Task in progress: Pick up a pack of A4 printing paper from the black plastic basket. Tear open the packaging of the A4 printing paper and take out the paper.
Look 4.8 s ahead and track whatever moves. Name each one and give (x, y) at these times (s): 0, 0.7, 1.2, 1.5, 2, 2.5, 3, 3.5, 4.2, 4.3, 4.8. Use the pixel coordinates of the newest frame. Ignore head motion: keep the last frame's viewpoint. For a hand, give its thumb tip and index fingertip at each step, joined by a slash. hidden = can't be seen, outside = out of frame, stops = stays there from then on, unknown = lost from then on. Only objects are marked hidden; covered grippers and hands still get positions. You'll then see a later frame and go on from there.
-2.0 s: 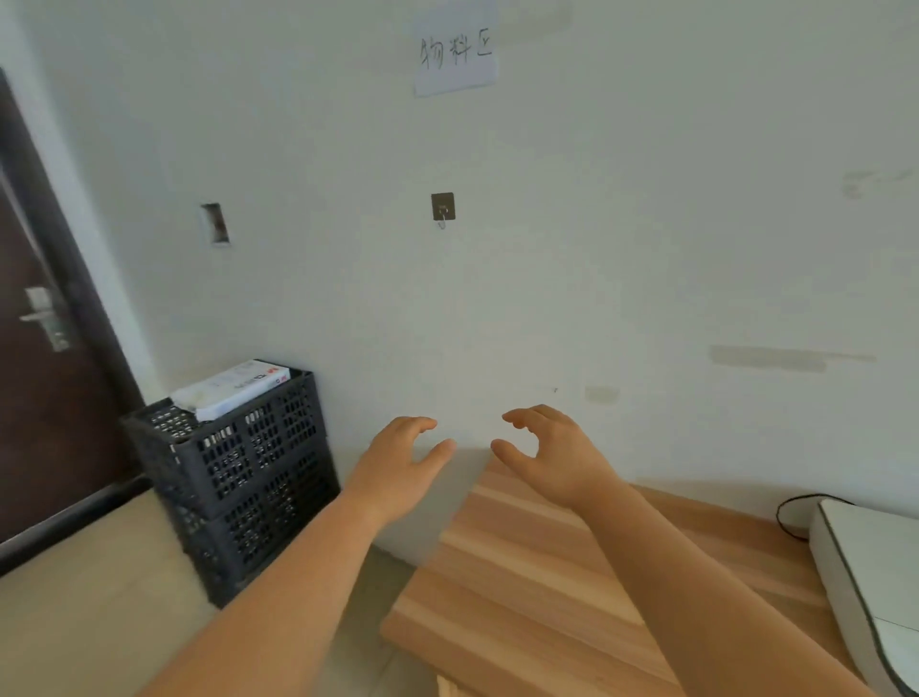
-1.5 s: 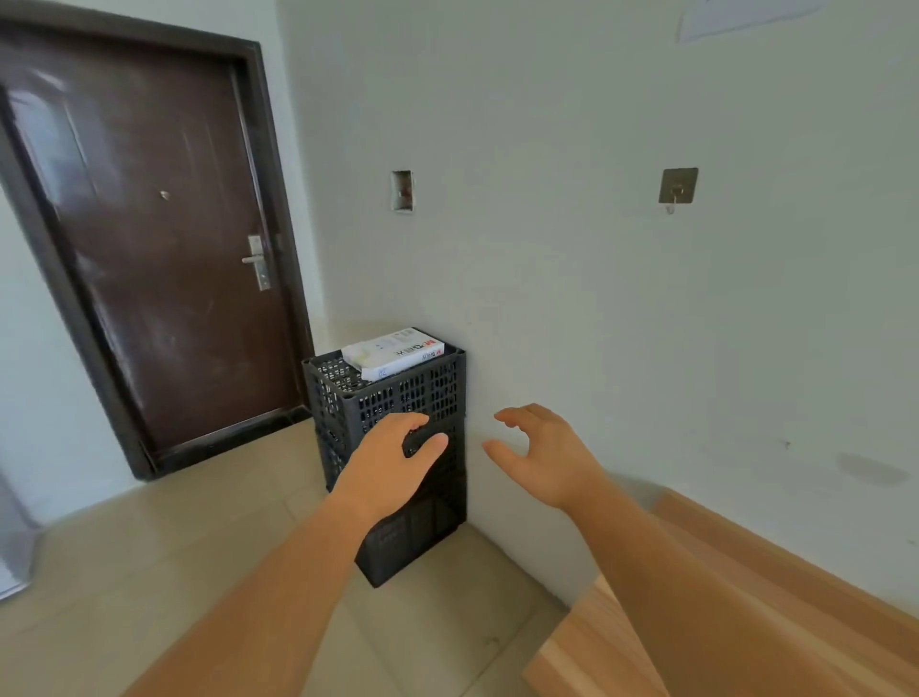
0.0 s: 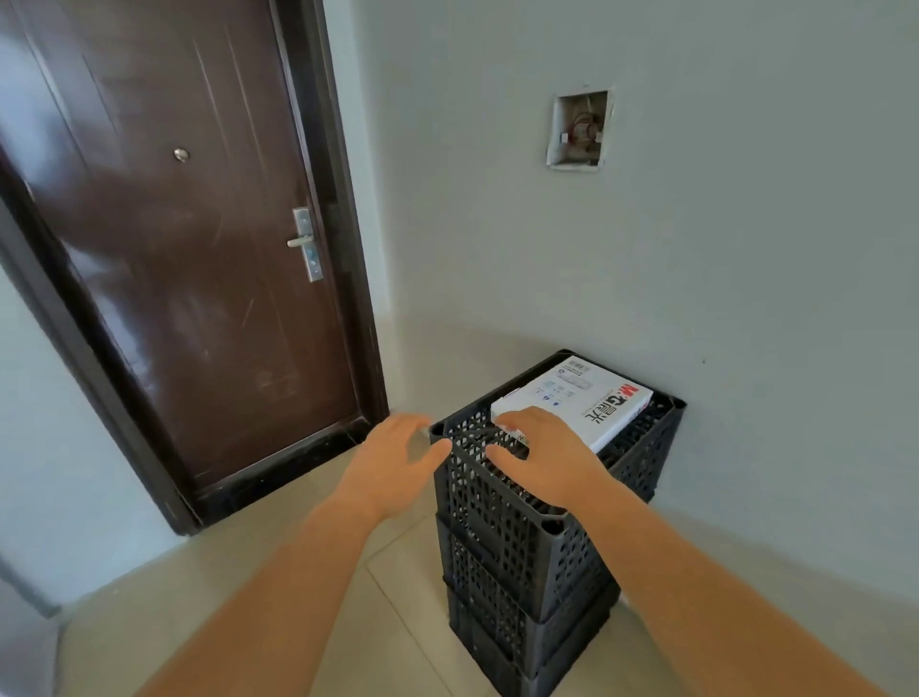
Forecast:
white M&G A4 paper pack: (574, 402) (574, 402) (574, 402) (574, 402) (570, 409) (563, 399) (561, 401) (562, 407) (557, 395) stops
left hand: (447, 439)/(432, 417) (505, 387)/(507, 378) (537, 380)/(543, 375) (538, 383)/(547, 379) (528, 388)/(536, 382) (527, 397)/(535, 389) (519, 433)/(538, 407) (524, 443)/(546, 414) (526, 421)/(530, 423) (531, 419)/(537, 416) (518, 412)/(528, 409)
right hand: (489, 443)/(495, 416) (534, 399)/(551, 389) (539, 408)/(558, 403) (539, 421)/(552, 419) (551, 423)/(553, 434) (520, 442)/(521, 443) (526, 446)/(529, 444) (553, 469)/(577, 445) (539, 441)/(565, 423) (537, 425)/(562, 406) (548, 408)/(576, 398)

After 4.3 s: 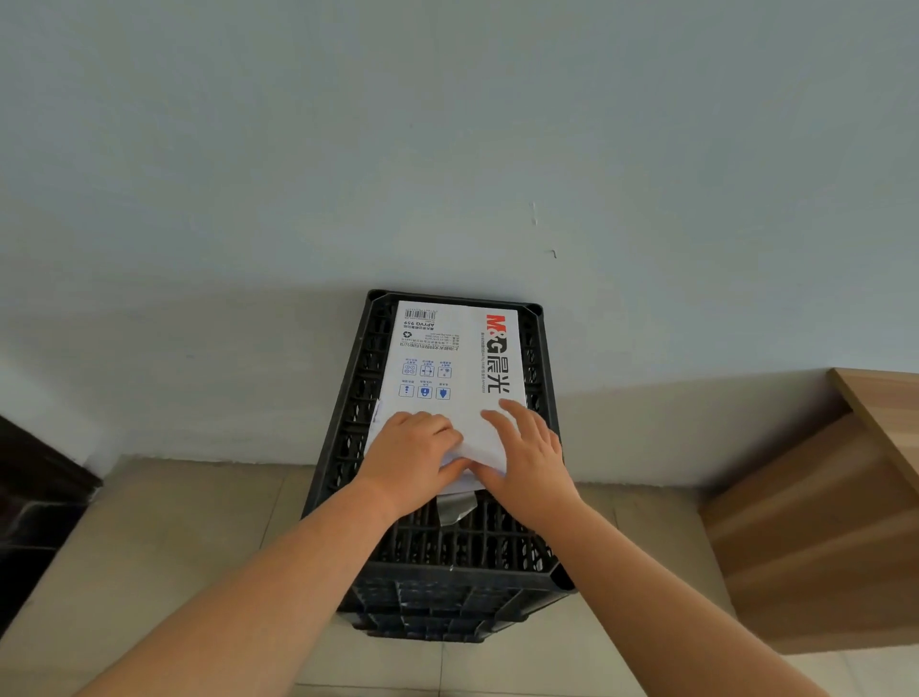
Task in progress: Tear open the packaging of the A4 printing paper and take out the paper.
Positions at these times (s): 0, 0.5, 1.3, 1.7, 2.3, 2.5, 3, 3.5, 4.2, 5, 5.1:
white A4 paper sheets: hidden (452, 474) (457, 472) (458, 472) (456, 470) (455, 474) (460, 499) (438, 527) (446, 581) (499, 636) (534, 627)
left hand: (468, 460)/(459, 441) (448, 464)/(447, 444) (428, 454)/(435, 449) (438, 449)/(441, 448) (396, 496)/(420, 473) (399, 512)/(423, 484) (437, 516)/(427, 523) (345, 487)/(355, 502) (358, 601)/(380, 560) outside/(331, 636) (357, 693)/(361, 614)
right hand: (473, 459)/(485, 409) (473, 425)/(491, 385) (475, 435)/(492, 390) (473, 436)/(491, 393) (473, 449)/(486, 402) (472, 457)/(483, 408) (527, 490)/(541, 481) (525, 539)/(519, 531) (532, 619)/(520, 590) outside/(663, 625) outside/(711, 641)

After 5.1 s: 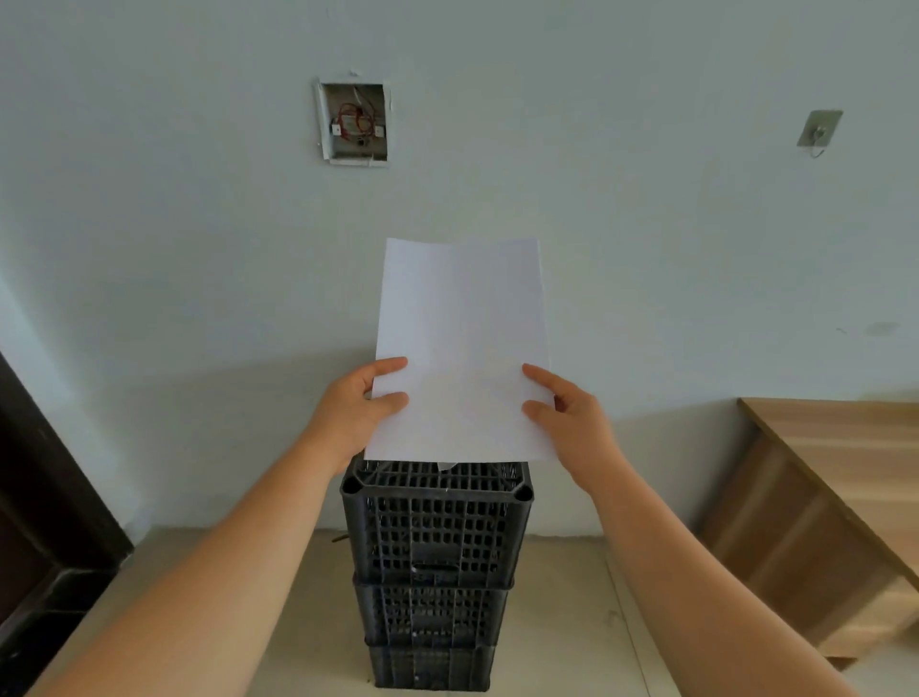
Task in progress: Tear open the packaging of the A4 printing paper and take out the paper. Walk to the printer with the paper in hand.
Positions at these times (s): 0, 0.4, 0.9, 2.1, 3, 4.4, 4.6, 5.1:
white A4 paper sheets: (462, 352) (497, 344) (624, 350) outside outside outside outside outside
left hand: (406, 396)/(408, 359) (444, 387)/(444, 348) (559, 378)/(567, 345) outside outside outside outside outside
right hand: (528, 403)/(523, 366) (560, 399)/(564, 364) (684, 416)/(696, 384) outside outside outside outside outside

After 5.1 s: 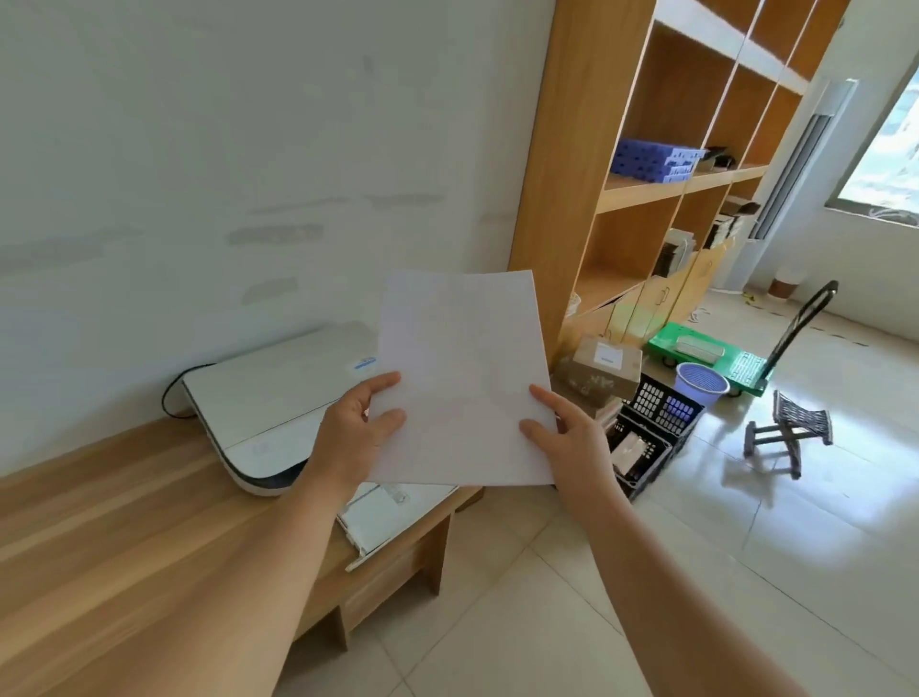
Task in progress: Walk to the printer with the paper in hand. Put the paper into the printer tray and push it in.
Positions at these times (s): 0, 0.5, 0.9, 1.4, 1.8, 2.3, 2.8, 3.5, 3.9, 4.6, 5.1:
white A4 paper sheets: (462, 377) (436, 357) (412, 386) (390, 411) (394, 430) (411, 470) (423, 496) (406, 487) (396, 482) (386, 479) (389, 475)
left hand: (402, 409)/(401, 373) (404, 390)/(390, 362) (386, 429)/(375, 401) (366, 449)/(354, 425) (372, 464)/(355, 445) (396, 505)/(379, 488) (410, 535)/(392, 526) (392, 525)/(373, 514) (371, 525)/(359, 512) (353, 511)/(343, 499) (356, 505)/(346, 496)
right hand: (526, 417)/(535, 383) (483, 372)/(479, 349) (460, 393)/(449, 373) (439, 404)/(429, 392) (440, 420)/(430, 410) (454, 463)/(444, 454) (470, 491)/(461, 485) (453, 482)/(444, 472) (438, 472)/(429, 463) (421, 458)/(412, 452) (426, 448)/(420, 439)

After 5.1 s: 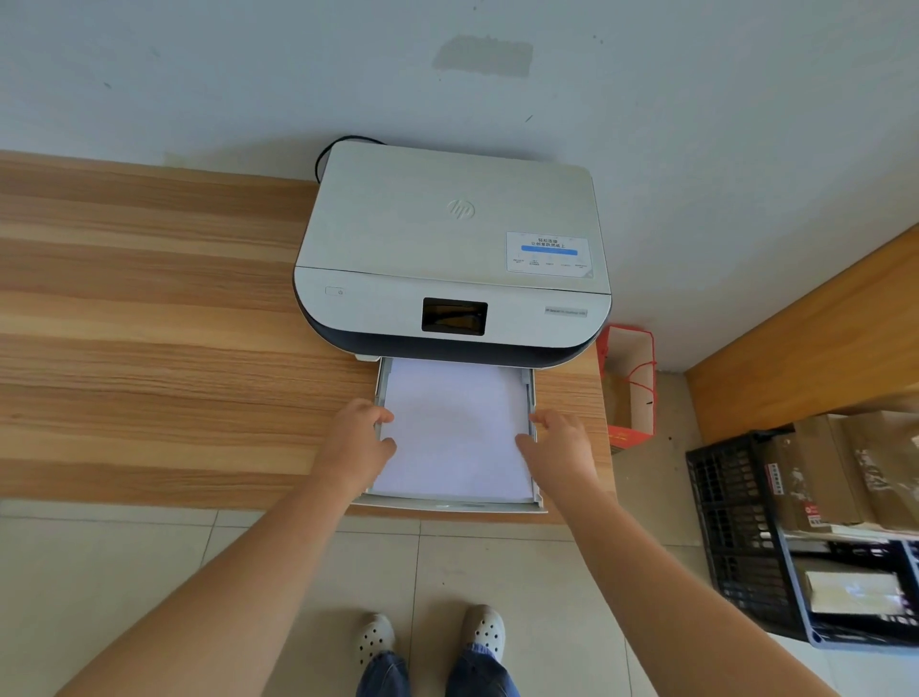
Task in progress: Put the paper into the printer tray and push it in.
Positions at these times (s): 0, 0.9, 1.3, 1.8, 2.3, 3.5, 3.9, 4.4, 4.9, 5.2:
printer paper tray: (454, 437) (454, 437) (454, 437) (454, 437) (454, 437) (455, 412) stops
left hand: (389, 435)/(391, 412) (412, 490)/(438, 435) (410, 489)/(437, 437) (409, 486)/(438, 436) (412, 491)/(442, 434) (380, 396)/(373, 408) stops
right hand: (523, 431)/(530, 408) (477, 499)/(469, 430) (477, 500)/(468, 429) (476, 501)/(467, 427) (475, 501)/(466, 424) (538, 408)/(536, 420) (539, 414)/(535, 423) (534, 410)/(531, 421) stops

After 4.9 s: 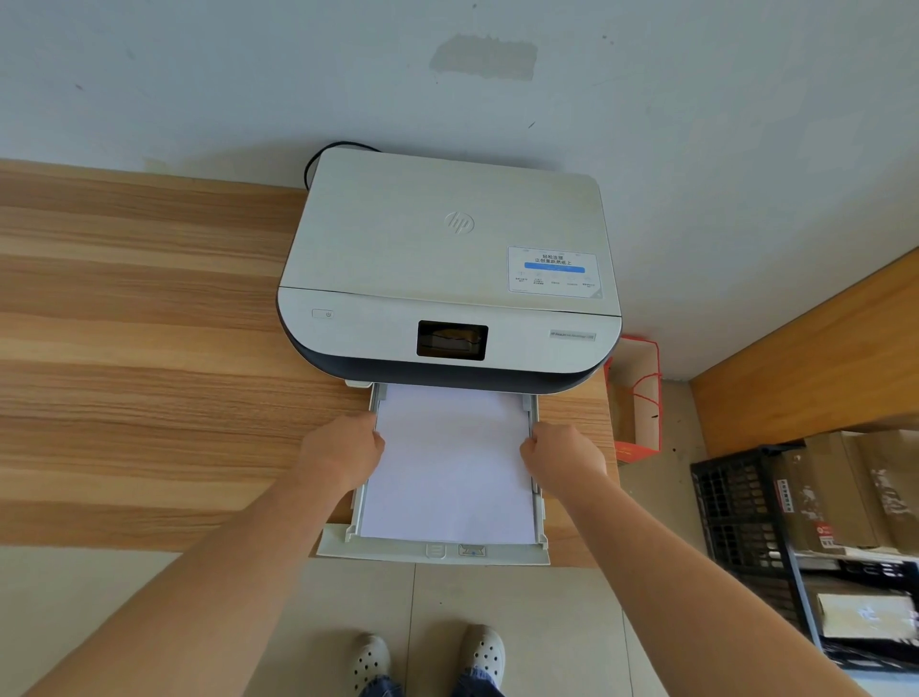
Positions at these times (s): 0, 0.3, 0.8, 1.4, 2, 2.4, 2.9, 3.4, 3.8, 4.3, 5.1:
white A4 paper sheets: (449, 461) (449, 461) (449, 461) (449, 461) (449, 461) (451, 458) (451, 446) (452, 436) (453, 423) (455, 412) (455, 401)
printer paper tray: (449, 473) (451, 472) (450, 472) (452, 478) (452, 474) (451, 470) (451, 456) (452, 445) (453, 431) (455, 420) (455, 407)
left hand: (373, 426)/(371, 440) (374, 427)/(372, 438) (375, 427)/(373, 435) (420, 522)/(411, 468) (420, 547)/(415, 471) (426, 538)/(425, 459) (427, 512)/(424, 429) (430, 487)/(423, 404) (429, 463)/(424, 382) (429, 440)/(426, 360) (424, 417)/(416, 338)
right hand: (541, 440)/(536, 450) (540, 441)/(533, 448) (542, 444)/(535, 447) (485, 513)/(497, 482) (475, 552)/(475, 482) (475, 546)/(477, 471) (475, 514)/(480, 432) (474, 493)/(483, 408) (476, 468)/(482, 385) (479, 442)/(486, 361) (486, 424)/(492, 343)

